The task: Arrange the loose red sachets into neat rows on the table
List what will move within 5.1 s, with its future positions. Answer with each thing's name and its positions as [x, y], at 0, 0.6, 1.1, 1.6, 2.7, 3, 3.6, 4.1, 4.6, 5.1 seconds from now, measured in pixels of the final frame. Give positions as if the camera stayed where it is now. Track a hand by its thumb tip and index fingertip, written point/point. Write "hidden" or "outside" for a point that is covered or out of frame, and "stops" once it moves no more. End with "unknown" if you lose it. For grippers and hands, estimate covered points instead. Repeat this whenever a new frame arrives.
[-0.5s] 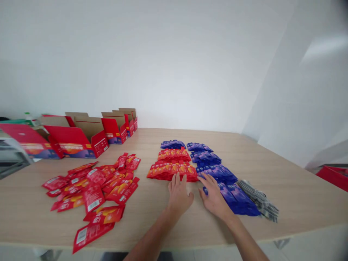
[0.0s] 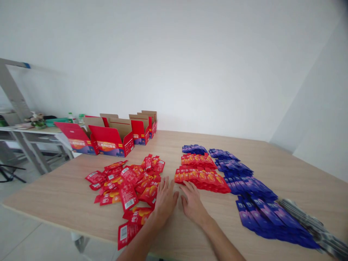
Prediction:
left hand: [176, 192]/[175, 180] [196, 181]/[190, 171] [198, 182]/[191, 172] [200, 182]/[192, 172] [158, 197]/[160, 186] [153, 186]/[156, 179] [148, 179]/[150, 176] [152, 171]/[154, 177] [155, 178]/[156, 178] [155, 179]/[154, 174]
right hand: [186, 197]/[181, 186] [212, 176]/[215, 172] [212, 176]/[213, 173] [214, 175]/[214, 172] [166, 191]/[162, 186] [163, 190]/[159, 183] [162, 188]/[159, 185] [156, 183]/[159, 173] [161, 182]/[161, 176] [160, 185]/[161, 177]

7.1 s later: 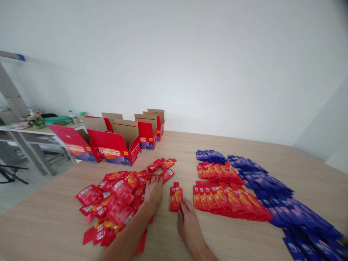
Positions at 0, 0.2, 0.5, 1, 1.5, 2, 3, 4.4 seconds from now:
small stack of red sachets: [176, 197] [176, 197] [176, 196] [177, 191] [177, 191] [177, 191] [179, 189] [181, 185]
red sachet: [166, 175] [160, 180] [159, 180] [168, 191] [167, 199] [169, 202] [170, 190] [171, 187]
left hand: [159, 184]/[162, 179] [152, 188]/[156, 183] [148, 188]/[154, 181] [160, 177]/[164, 172] [165, 175]/[162, 176] [170, 190]/[168, 192] [169, 203]/[174, 190] [154, 170]/[157, 169]
right hand: [181, 210]/[177, 201] [182, 208]/[177, 200] [182, 210]/[177, 201] [172, 193]/[173, 186] [170, 200]/[172, 189] [175, 195]/[172, 203] [181, 204]/[175, 193] [175, 201]/[171, 187]

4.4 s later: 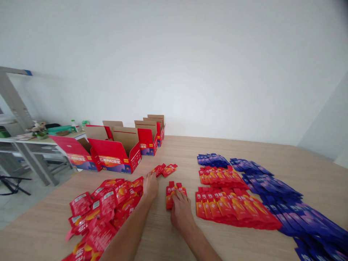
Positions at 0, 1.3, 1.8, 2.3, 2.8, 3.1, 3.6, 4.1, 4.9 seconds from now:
red sachet: hidden [176, 214] [176, 225] [177, 225] [179, 211] [185, 204] [178, 197] [184, 196] [181, 195]
left hand: [154, 177]/[157, 176] [176, 198]/[176, 199] [178, 200]/[177, 205] [178, 198]/[178, 202] [177, 197]/[176, 202] [183, 203]/[180, 210] [176, 196]/[174, 204] [181, 205]/[185, 201] [177, 203]/[181, 201]
right hand: [176, 210]/[171, 195] [178, 205]/[183, 214] [179, 203]/[179, 209] [181, 201]/[180, 207] [182, 201]/[181, 206] [189, 196]/[191, 206] [184, 198]/[185, 209] [189, 196]/[189, 208] [184, 198]/[184, 207]

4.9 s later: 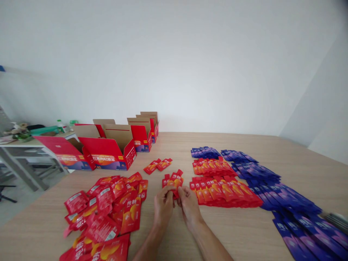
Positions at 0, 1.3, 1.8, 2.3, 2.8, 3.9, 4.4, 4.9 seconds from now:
red sachet: [176, 183] [167, 198] [166, 205] [162, 190] [164, 188] [160, 185] stops
left hand: [172, 191]/[176, 189] [168, 185]/[168, 188] [165, 183]/[166, 190] [164, 185]/[161, 183] [160, 184]/[164, 177] [167, 193]/[166, 183] [166, 193]/[165, 184] [172, 190]/[171, 182]
right hand: [179, 186]/[179, 194] [171, 199]/[171, 204] [167, 197]/[170, 208] [175, 191]/[172, 197] [178, 198]/[172, 191] [170, 197]/[165, 184] [172, 198]/[168, 183] [177, 204]/[174, 185]

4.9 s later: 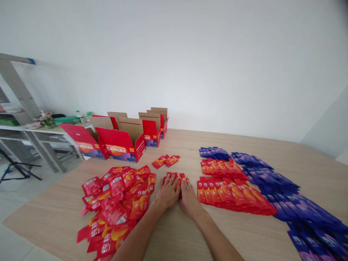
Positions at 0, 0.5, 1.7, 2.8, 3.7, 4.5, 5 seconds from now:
red sachet: [160, 161] [160, 161] [160, 161] hidden [162, 181] [165, 181] [165, 186]
left hand: [179, 187]/[179, 179] [178, 187]/[178, 180] [156, 181]/[157, 174] unknown
right hand: [184, 201]/[182, 182] [182, 198]/[179, 184] [171, 191]/[169, 180] [180, 194]/[175, 183] [177, 198]/[175, 186] [180, 196]/[179, 185] [180, 193]/[179, 182]

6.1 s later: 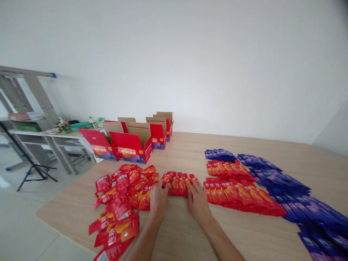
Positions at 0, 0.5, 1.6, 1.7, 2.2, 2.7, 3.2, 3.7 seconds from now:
red sachet: [153, 180] [153, 180] [153, 180] [153, 180] [153, 181] [158, 180] [162, 180] [162, 179]
left hand: [167, 184]/[164, 183] [173, 188]/[167, 183] [158, 188]/[155, 184] [155, 192]/[151, 188] [150, 187]/[151, 186] unknown
right hand: [191, 191]/[188, 184] [191, 194]/[188, 185] [187, 193]/[187, 183] [187, 192]/[187, 183] [187, 194]/[184, 187] [187, 192]/[184, 187] [183, 194]/[179, 186] [168, 202]/[166, 189]

